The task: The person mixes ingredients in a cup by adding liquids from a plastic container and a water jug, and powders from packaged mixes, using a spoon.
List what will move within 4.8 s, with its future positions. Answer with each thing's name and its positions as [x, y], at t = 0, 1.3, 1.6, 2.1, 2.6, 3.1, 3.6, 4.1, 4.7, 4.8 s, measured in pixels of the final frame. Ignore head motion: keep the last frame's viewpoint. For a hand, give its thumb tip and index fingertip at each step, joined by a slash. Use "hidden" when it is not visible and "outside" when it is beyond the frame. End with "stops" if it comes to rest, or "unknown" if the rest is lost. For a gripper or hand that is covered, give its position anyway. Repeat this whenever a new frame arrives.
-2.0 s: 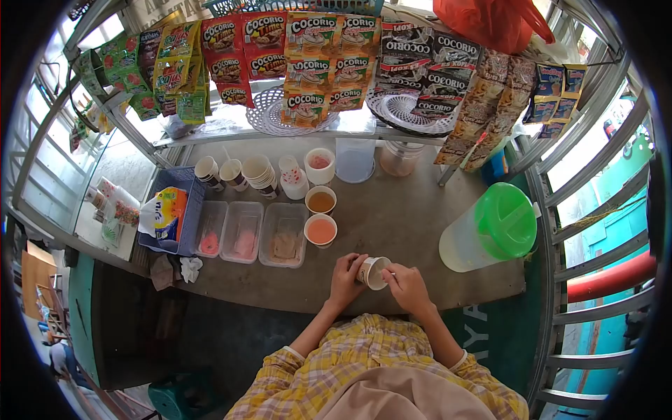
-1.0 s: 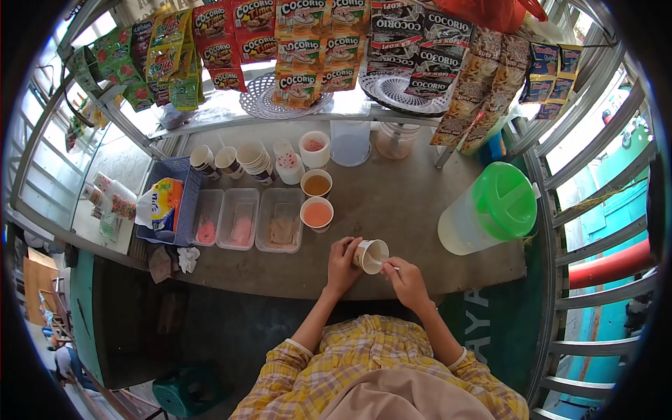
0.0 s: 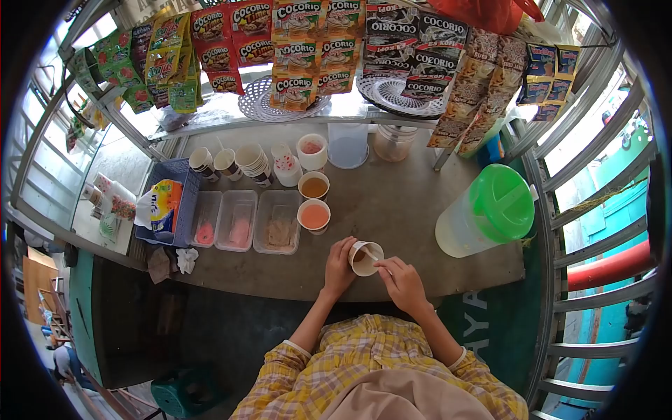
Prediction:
right hand: [381, 270]/[377, 267] [382, 257]/[381, 258] [383, 258]/[381, 260] [383, 261]/[382, 263] [381, 262]/[379, 263] [378, 260]/[378, 262] [377, 257]/[377, 260] [376, 254]/[378, 257] [376, 263]/[375, 266] [375, 265]/[375, 266]

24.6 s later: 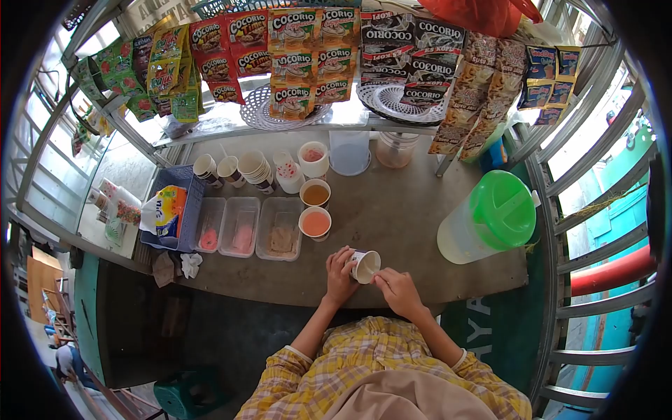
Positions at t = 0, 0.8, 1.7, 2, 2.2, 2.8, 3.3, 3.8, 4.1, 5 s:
small plastic spoon: [373, 272] [373, 271] [372, 269] [371, 270] [370, 271] [369, 272] [368, 268] [368, 265] [361, 262] [358, 259]
right hand: [379, 278]/[375, 280] [378, 278]/[376, 281] [375, 278]/[373, 283] [376, 278]/[374, 283] [375, 278]/[373, 283] [374, 279]/[373, 284] [370, 275]/[372, 281] [369, 274]/[370, 279] [363, 270]/[367, 272] [362, 264]/[364, 269]

